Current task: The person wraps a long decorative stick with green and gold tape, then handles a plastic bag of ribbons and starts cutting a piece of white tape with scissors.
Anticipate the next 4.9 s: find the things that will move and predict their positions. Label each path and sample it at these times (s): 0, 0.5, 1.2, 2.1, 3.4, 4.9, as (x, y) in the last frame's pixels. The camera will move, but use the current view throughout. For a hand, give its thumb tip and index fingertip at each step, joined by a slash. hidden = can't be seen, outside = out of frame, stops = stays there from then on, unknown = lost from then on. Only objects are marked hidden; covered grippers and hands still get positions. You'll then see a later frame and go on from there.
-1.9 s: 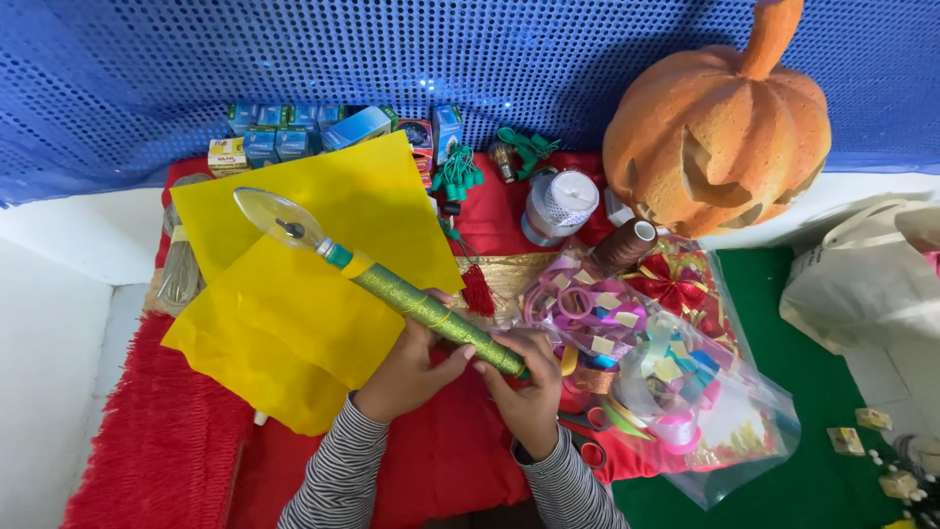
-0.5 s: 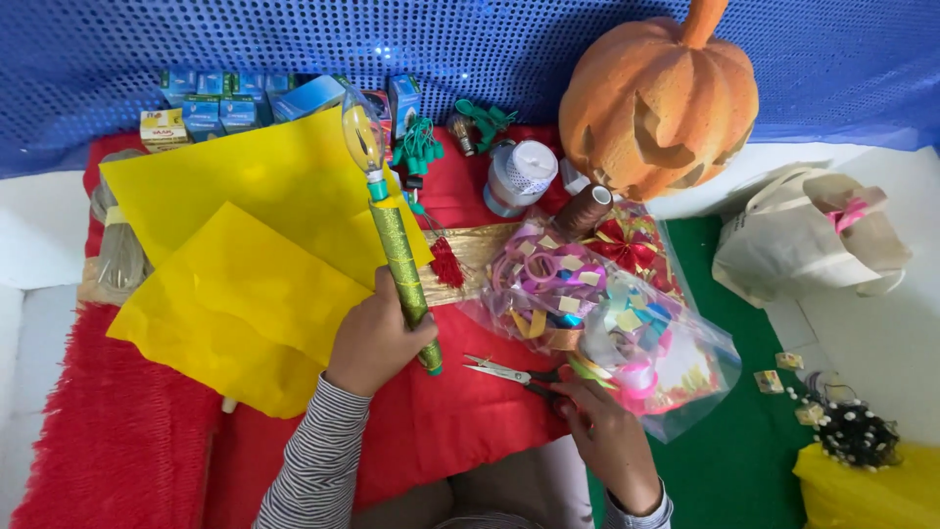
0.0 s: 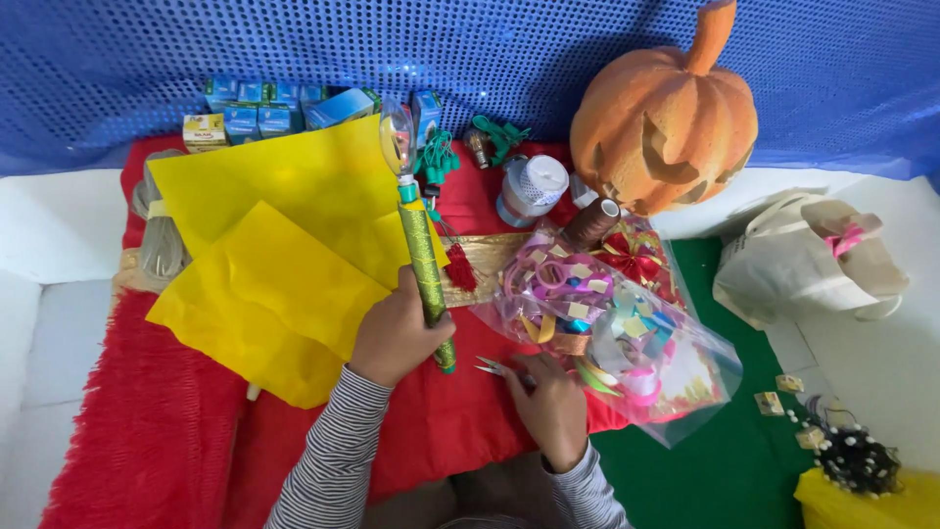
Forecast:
right hand: (505, 369)/(514, 361) (530, 364)/(526, 375) (527, 502)/(481, 468) (503, 455)/(500, 382) (565, 415)/(559, 400) (561, 413)/(571, 417)

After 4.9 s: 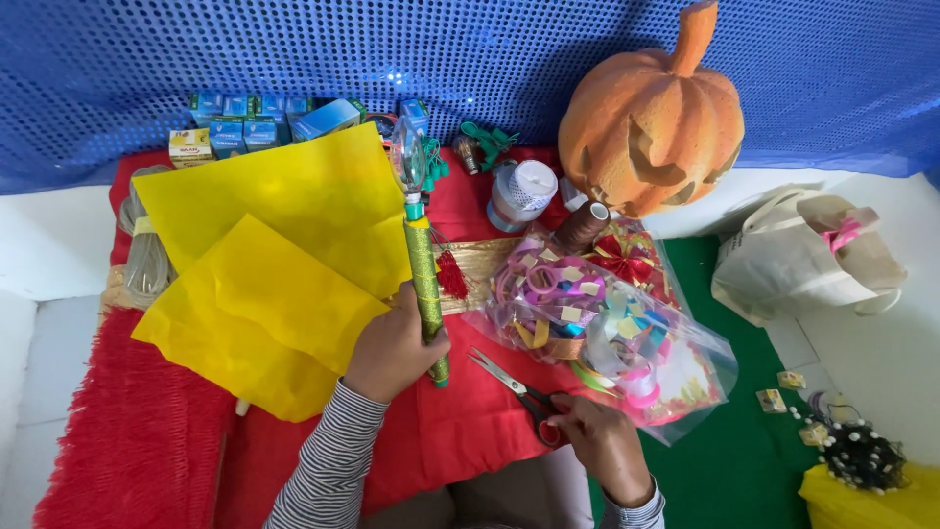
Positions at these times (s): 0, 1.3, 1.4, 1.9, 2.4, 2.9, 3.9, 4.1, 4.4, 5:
scissors with black and red handles: (521, 391) (523, 389) (526, 392) (539, 409) (647, 385) (653, 373) (678, 358) stops
right hand: (555, 420)/(565, 424) (551, 426)/(551, 392) (549, 429)/(549, 398) (559, 452)/(565, 422) (643, 444)/(664, 410) (657, 429)/(672, 398) (718, 403)/(706, 370) (719, 401)/(702, 368) (712, 392)/(696, 364) (711, 391)/(692, 367)

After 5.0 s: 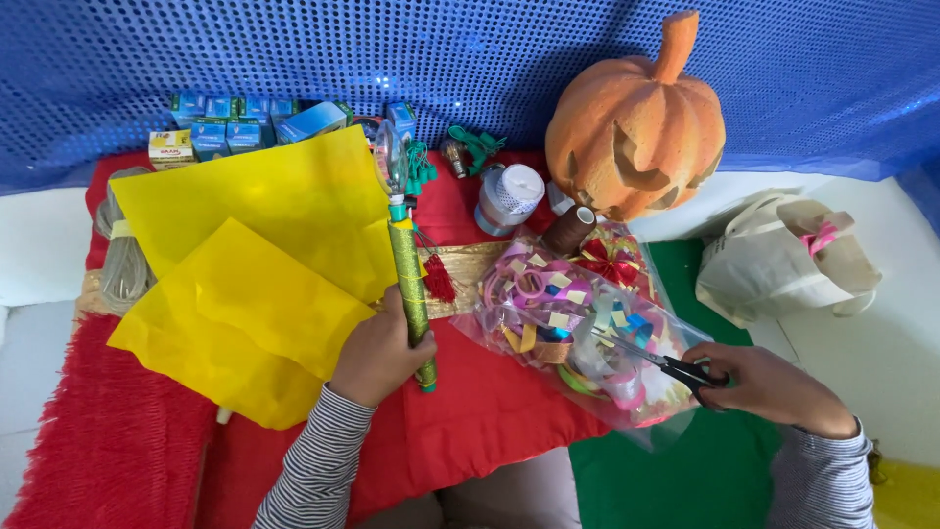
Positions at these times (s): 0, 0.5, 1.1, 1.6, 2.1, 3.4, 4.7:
green and gold wrapped stick with bulb tip: (405, 257) (405, 258) (405, 259) (406, 259) (404, 258) (405, 260) (385, 272)
scissors with black and red handles: (660, 361) (660, 361) (661, 362) (669, 340) (508, 422) (494, 411) (494, 411)
left hand: (437, 334)/(407, 296) (438, 334)/(407, 296) (436, 335)/(408, 300) (437, 335)/(407, 300) (437, 332)/(407, 298) (439, 335)/(409, 298) (452, 322)/(416, 300)
right hand: (695, 393)/(677, 370) (698, 390)/(680, 368) (703, 387)/(682, 366) (709, 377)/(692, 348) (550, 427)/(530, 400) (479, 352)/(475, 349) (460, 332)/(499, 275)

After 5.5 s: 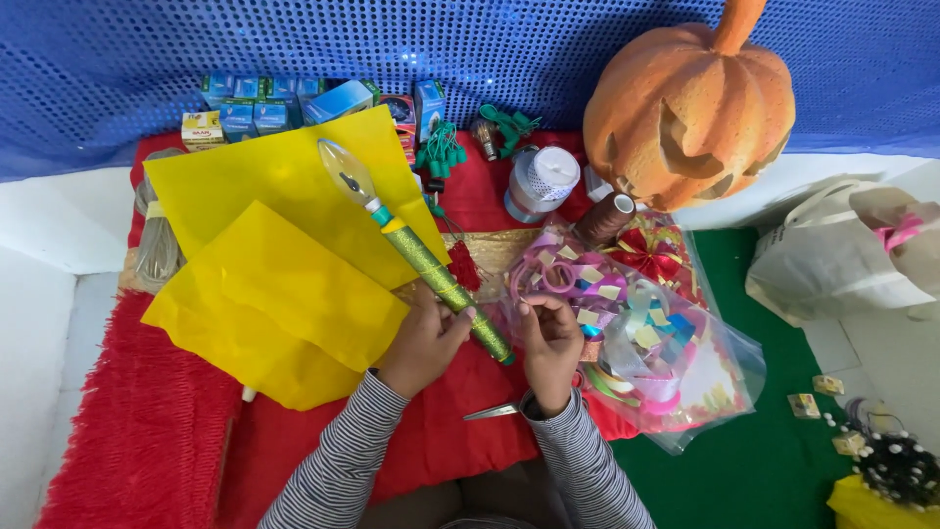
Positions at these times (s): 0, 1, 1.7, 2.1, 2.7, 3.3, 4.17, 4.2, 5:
green and gold wrapped stick with bulb tip: (417, 254) (352, 272) (355, 283) (350, 287) (351, 284) (350, 287) (389, 245) (393, 243) (410, 250)
left hand: (473, 311)/(449, 298) (438, 285)/(412, 264) (444, 293)/(417, 270) (446, 295)/(418, 273) (427, 285)/(407, 269) (433, 288)/(413, 269) (446, 305)/(433, 273) (448, 307)/(435, 275) (461, 317)/(449, 284)
right hand: (522, 307)/(526, 301) (485, 321)/(482, 322) (490, 321)/(487, 320) (486, 319)/(486, 313) (493, 319)/(480, 310) (488, 323)/(483, 321) (511, 321)/(509, 313) (509, 322)/(507, 311) (474, 340)/(492, 295)

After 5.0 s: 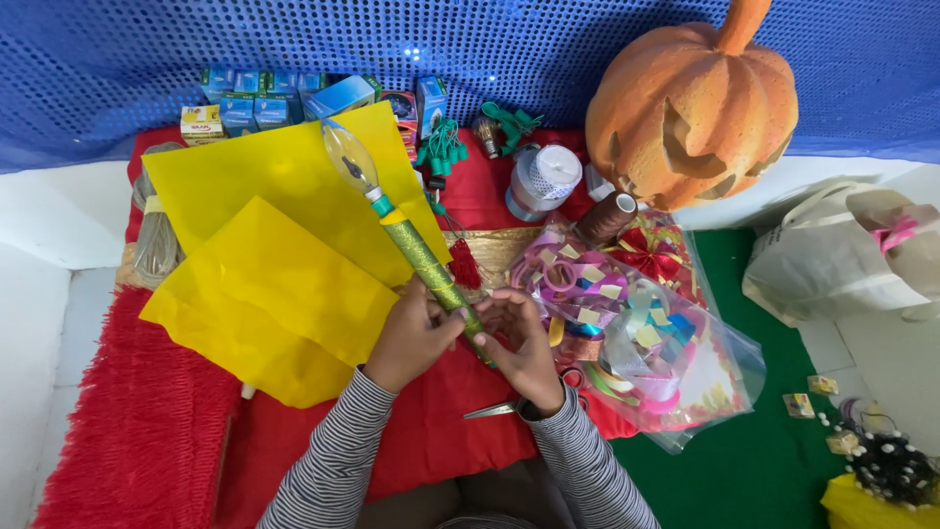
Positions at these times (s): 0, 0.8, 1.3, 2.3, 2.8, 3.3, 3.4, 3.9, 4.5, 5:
right hand: (475, 337)/(493, 292) (470, 338)/(491, 291) (470, 337)/(492, 291) (475, 337)/(501, 287) (477, 337)/(503, 286) (481, 336)/(499, 293) (495, 333)/(501, 296) (494, 277)/(497, 258) (478, 301)/(472, 303) (477, 301)/(474, 308)

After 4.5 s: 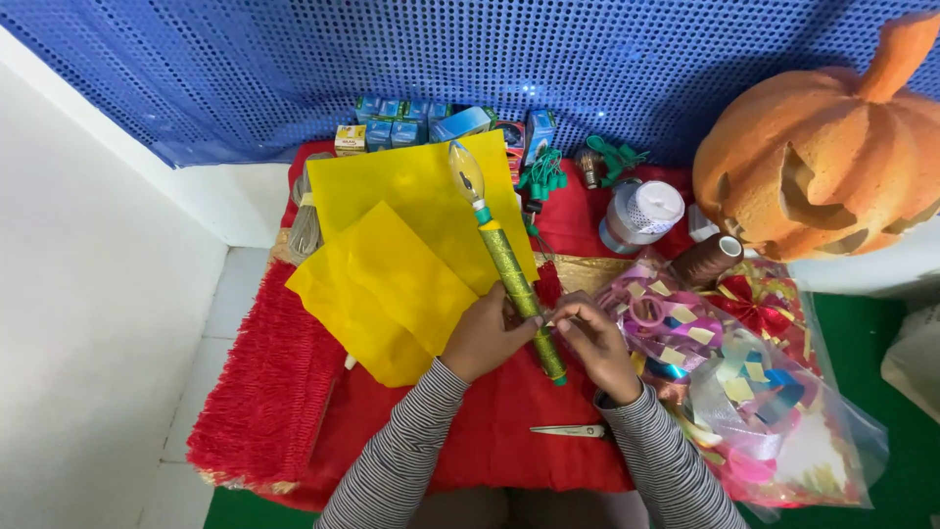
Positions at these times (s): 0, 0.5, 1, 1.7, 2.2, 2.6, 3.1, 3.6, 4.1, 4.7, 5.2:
right hand: (558, 322)/(552, 324) (556, 322)/(553, 329) (553, 325)/(551, 331) (550, 323)/(549, 328) (556, 315)/(552, 318) (549, 319)/(549, 322) (547, 317)/(548, 323) (545, 319)/(547, 324) (544, 321)/(548, 324) (544, 327)/(545, 312) (546, 329)/(537, 308)

